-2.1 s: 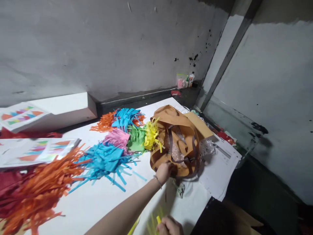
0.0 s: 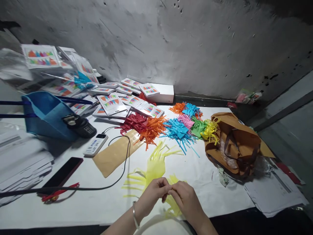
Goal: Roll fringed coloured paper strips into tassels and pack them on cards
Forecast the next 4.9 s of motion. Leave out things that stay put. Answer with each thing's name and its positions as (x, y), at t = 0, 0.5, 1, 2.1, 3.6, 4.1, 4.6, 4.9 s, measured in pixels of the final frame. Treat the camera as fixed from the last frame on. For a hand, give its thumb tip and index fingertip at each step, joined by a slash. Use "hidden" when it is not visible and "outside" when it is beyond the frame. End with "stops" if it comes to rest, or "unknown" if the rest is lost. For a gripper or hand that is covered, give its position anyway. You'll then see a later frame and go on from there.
yellow fringed paper tassel: (172, 201) (153, 166) (136, 141) stops
yellow fringed paper tassel: (155, 171) (155, 171) (134, 175) (163, 188) (165, 180) (164, 176) (166, 172) (164, 171)
left hand: (173, 185)/(168, 192) (141, 159)/(141, 161) (139, 148)/(133, 144) (161, 198)/(162, 195) (162, 193)/(164, 191) (159, 176)/(159, 180) (160, 173)/(159, 176) (160, 173)/(159, 176)
right hand: (172, 190)/(170, 193) (174, 165)/(171, 163) (153, 168)/(151, 171) (170, 193)/(166, 193) (170, 193)/(170, 194) (172, 178)/(173, 183) (174, 174)/(173, 177) (169, 183)/(166, 181)

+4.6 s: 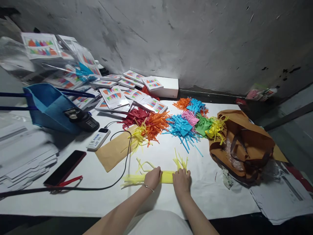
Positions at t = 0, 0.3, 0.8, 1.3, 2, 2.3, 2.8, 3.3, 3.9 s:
left hand: (161, 171)/(160, 173) (161, 171)/(160, 174) (161, 182)/(163, 183) (157, 174)/(156, 177) (160, 179)/(161, 181) (159, 179)/(159, 180) (158, 175)/(160, 177) (160, 179)/(162, 181) (161, 176)/(161, 180)
right hand: (175, 173)/(175, 175) (170, 182)/(167, 179) (168, 183)/(166, 181) (174, 173)/(173, 176) (165, 181)/(164, 180) (175, 178)/(173, 180) (168, 177)/(167, 179) (166, 180)/(166, 183) (177, 181)/(174, 181)

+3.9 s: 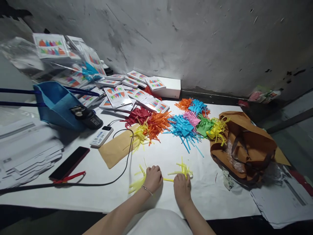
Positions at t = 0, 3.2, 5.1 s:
yellow fringed paper tassel: (168, 180) (199, 179) (136, 142)
right hand: (177, 180)/(174, 180) (212, 179)/(207, 182) (186, 183)/(185, 176)

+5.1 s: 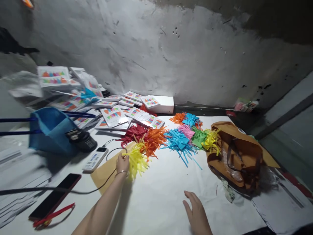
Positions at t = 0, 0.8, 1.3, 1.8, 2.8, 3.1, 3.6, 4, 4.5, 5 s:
stack of pink fringed paper: (186, 131) (186, 131) (185, 131) (189, 136) (185, 154) (183, 167) (182, 183) (182, 186) (183, 186) (180, 190)
stack of blue fringed paper: (178, 141) (178, 141) (174, 137) (171, 139) stops
left hand: (131, 154)/(131, 153) (166, 169)/(166, 165) (179, 146)/(184, 145) (185, 140)/(186, 145) (188, 148)/(188, 156) (185, 163)/(188, 170) (182, 177)/(183, 186) (182, 180)/(177, 190) (185, 185)/(184, 194) (183, 193)/(182, 203)
right hand: (188, 199)/(187, 192) (211, 166)/(209, 166) (191, 127)/(192, 128) (200, 136)/(200, 138) (193, 149)/(191, 146) (189, 167)/(183, 167) (182, 181)/(182, 177) (230, 187)/(228, 190) (190, 193)/(186, 188) (190, 193)/(184, 190)

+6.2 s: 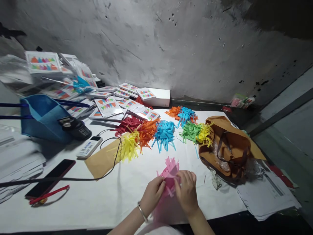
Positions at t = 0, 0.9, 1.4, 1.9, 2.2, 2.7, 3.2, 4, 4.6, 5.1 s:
stack of pink fringed paper: (169, 175) (162, 181) (170, 122) (181, 129) stops
pink fringed paper sheet: hidden (187, 176) (192, 172) (197, 168) (182, 169) (164, 191) (165, 190) (159, 185) (163, 184) (162, 185)
left hand: (166, 181)/(168, 186) (155, 177)/(159, 175) (173, 120)/(173, 119) (193, 166)/(195, 158) (182, 175)/(183, 172) (167, 165)/(166, 178) (159, 175)/(168, 189) (146, 192)/(151, 181) (157, 199)/(162, 193) (156, 198)/(159, 198)
right hand: (176, 180)/(174, 177) (200, 174)/(196, 172) unknown

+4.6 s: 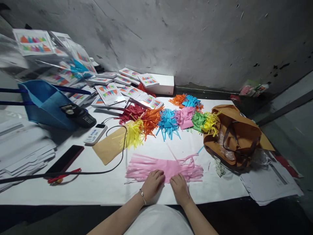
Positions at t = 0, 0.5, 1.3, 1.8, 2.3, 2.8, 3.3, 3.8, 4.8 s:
left hand: (162, 183)/(167, 178) (162, 182)/(165, 182) (159, 178)/(163, 179) (160, 163)/(161, 165) (161, 166)/(164, 165) (159, 169)/(162, 169) (159, 160)/(158, 164) (161, 165)/(164, 166) (161, 163)/(162, 164)
right hand: (173, 181)/(170, 182) (172, 181)/(170, 182) (170, 179)/(167, 178) (173, 163)/(173, 165) (170, 171)/(168, 172) (171, 169)/(169, 169) (173, 161)/(172, 162) (166, 167)/(166, 167) (168, 165)/(166, 167)

